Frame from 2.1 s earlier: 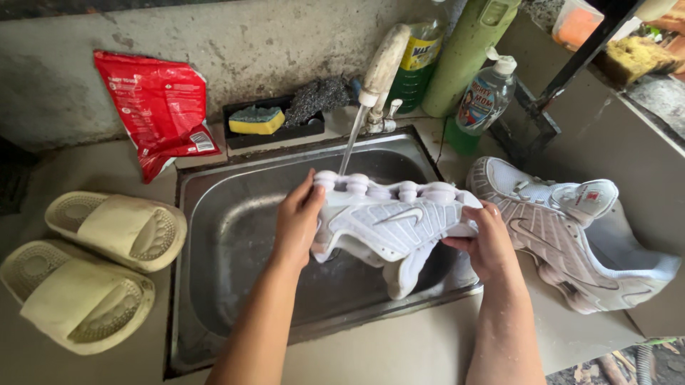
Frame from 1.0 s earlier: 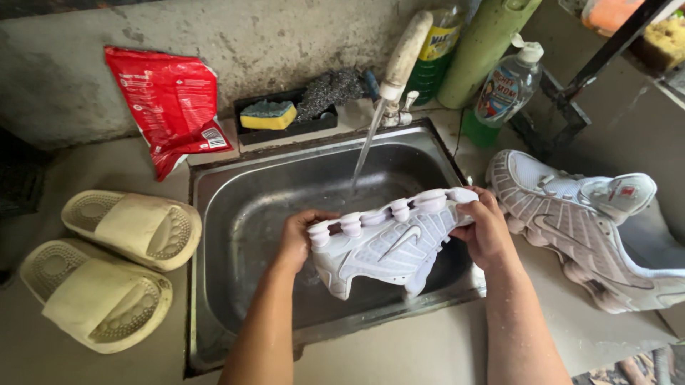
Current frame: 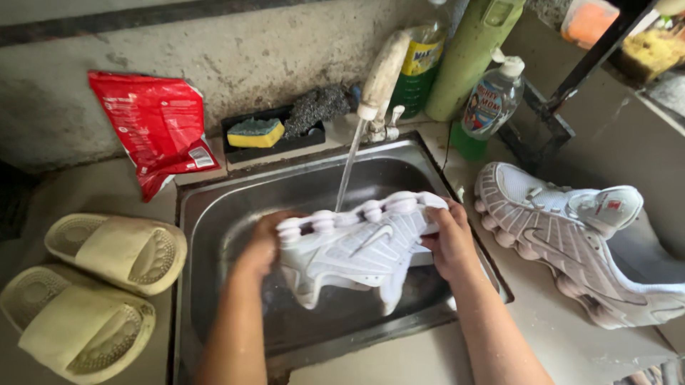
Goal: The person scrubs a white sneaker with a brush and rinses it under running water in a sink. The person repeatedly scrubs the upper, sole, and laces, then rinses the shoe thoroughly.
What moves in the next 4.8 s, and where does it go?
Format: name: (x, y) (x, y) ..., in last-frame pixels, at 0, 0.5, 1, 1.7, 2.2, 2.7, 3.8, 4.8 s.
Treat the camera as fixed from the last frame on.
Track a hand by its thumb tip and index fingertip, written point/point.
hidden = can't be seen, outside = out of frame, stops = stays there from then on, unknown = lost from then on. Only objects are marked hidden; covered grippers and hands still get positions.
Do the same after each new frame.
white Nike sneaker: (361, 244) (358, 229) (272, 232) (316, 252) (314, 261) (300, 257) (322, 243) (302, 234)
left hand: (291, 222)/(306, 219) (273, 218)/(283, 193) (239, 187)/(264, 180) (294, 181)/(307, 190) (300, 229)/(304, 211) (282, 224)/(286, 219) (305, 219)/(312, 198) (275, 195)/(275, 183)
right hand: (433, 209)/(435, 196) (437, 206)/(434, 197) (346, 261)/(328, 273) (346, 248)/(338, 239) (341, 212)/(340, 215) (331, 215)/(338, 217) (352, 217)/(350, 211) (354, 214)/(352, 191)

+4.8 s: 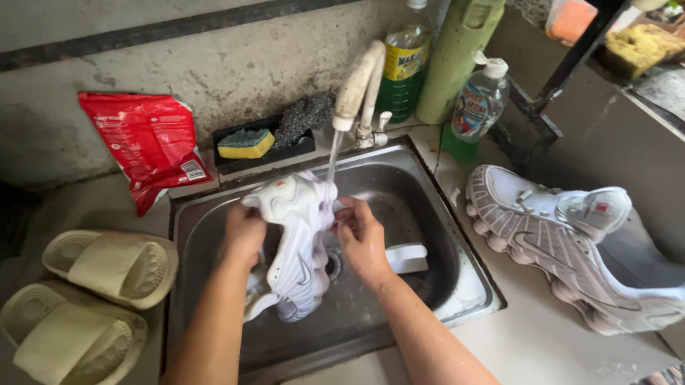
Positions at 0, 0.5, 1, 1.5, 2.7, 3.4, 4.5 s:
white Nike sneaker: (293, 246) (288, 254) (299, 247) (286, 258) (297, 255) stops
left hand: (267, 207)/(268, 196) (269, 217)/(271, 207) (278, 211)/(282, 201) (261, 233)/(254, 214) (273, 220)/(277, 208) (263, 211)/(266, 201) (285, 212)/(291, 202)
right hand: (344, 225)/(341, 202) (343, 225)/(337, 210) (351, 215)/(350, 206) (330, 242)/(322, 220) (344, 244)/(325, 228) (350, 219)/(357, 214) (327, 255)/(330, 238)

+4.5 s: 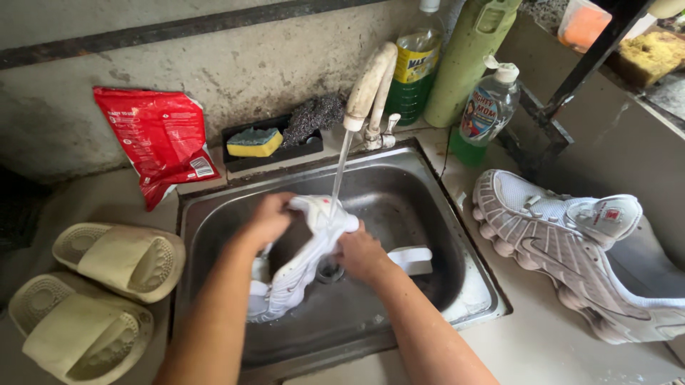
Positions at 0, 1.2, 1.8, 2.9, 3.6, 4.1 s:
white Nike sneaker: (300, 257) (337, 239) (336, 218) (298, 227) (302, 238) (334, 236)
left hand: (293, 213)/(298, 202) (335, 206)/(330, 205) (330, 296)/(298, 234) (262, 301)/(241, 252) (274, 287)/(253, 238) (277, 245)/(295, 246)
right hand: (333, 257)/(336, 240) (369, 232)/(371, 212) (369, 237)/(376, 214) (339, 243)/(352, 223) (357, 237)/(368, 216) (393, 221)/(389, 182)

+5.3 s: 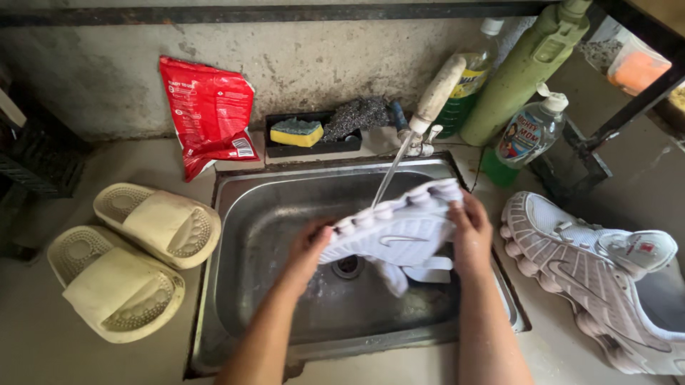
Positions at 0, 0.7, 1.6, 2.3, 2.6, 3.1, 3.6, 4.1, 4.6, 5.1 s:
white Nike sneaker: (394, 230) (404, 221) (380, 214) (301, 247) (318, 248) (346, 212) (329, 208) (372, 222) (378, 222) (368, 224)
left hand: (328, 230)/(333, 221) (341, 229)/(336, 205) (392, 161)/(386, 154) (209, 228)/(209, 220) (260, 235)/(239, 209) (316, 225)/(319, 198) (304, 211)/(305, 210) (360, 233)/(344, 217) (374, 217)/(371, 190) (354, 240)/(336, 218)
right hand: (455, 204)/(458, 192) (472, 203)/(470, 198) (407, 218)/(380, 210) (363, 220)/(363, 221) (376, 227)/(373, 227) (368, 227)/(354, 228) (363, 231)/(364, 227) (402, 207)/(379, 202) (412, 210)/(386, 204) (375, 214)/(400, 204)

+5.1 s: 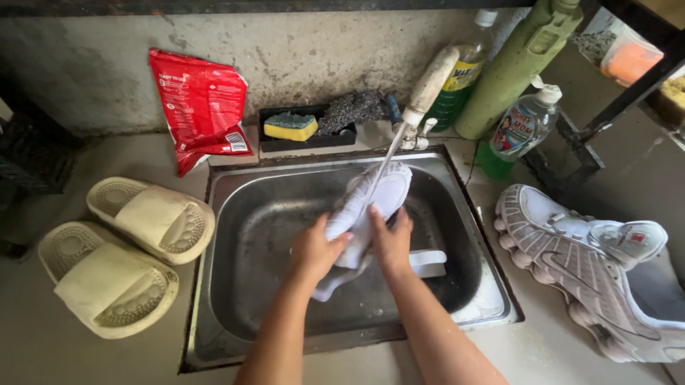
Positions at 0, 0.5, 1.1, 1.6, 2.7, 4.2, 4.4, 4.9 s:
white Nike sneaker: (362, 219) (334, 228) (346, 260) (342, 268) (307, 221) (308, 200) (295, 210) (331, 212)
left hand: (348, 235)/(330, 214) (312, 235)/(315, 228) (345, 229)/(342, 226) (343, 233)/(338, 240) (310, 224)/(313, 216) (278, 220)/(302, 202) (277, 211)/(309, 196) (300, 209)/(313, 211)
right hand: (369, 209)/(393, 199) (333, 253)/(332, 224) (359, 209)/(359, 215) (351, 208)/(356, 216) (352, 213)/(362, 189) (340, 253)/(367, 185) (327, 264)/(354, 187) (383, 205)/(368, 206)

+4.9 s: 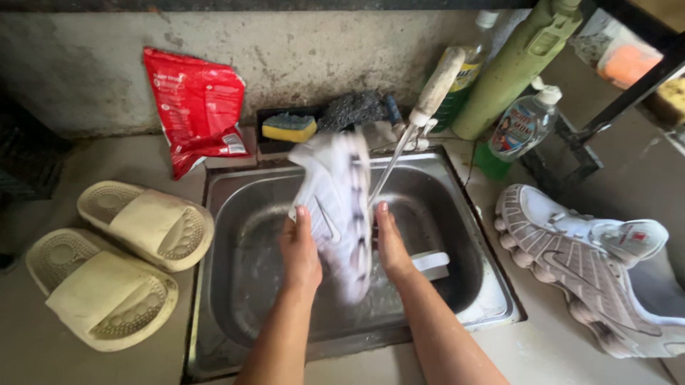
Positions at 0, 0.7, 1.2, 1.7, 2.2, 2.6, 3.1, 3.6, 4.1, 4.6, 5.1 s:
white Nike sneaker: (334, 214) (365, 249) (356, 259) (357, 256) (355, 234) (365, 239) (327, 250) (319, 245) (328, 246) (334, 261) (338, 261)
left hand: (303, 211)/(315, 212) (364, 212)/(355, 211) (373, 216)/(370, 213) (366, 194)/(356, 216) (356, 186)/(364, 196) (372, 201)/(380, 200) (365, 217)/(363, 214) (370, 186)/(356, 206) (313, 233)/(298, 225) (324, 237)/(323, 237) (341, 239)/(340, 237)
right hand: (387, 206)/(371, 208) (418, 210)/(397, 208) (413, 212)/(396, 206) (405, 212)/(386, 206) (407, 225)/(396, 195) (412, 218)/(395, 189) (372, 218)/(369, 214) (386, 197)/(379, 209) (386, 199)/(372, 210) (356, 214)/(347, 219) (364, 205)/(353, 218)

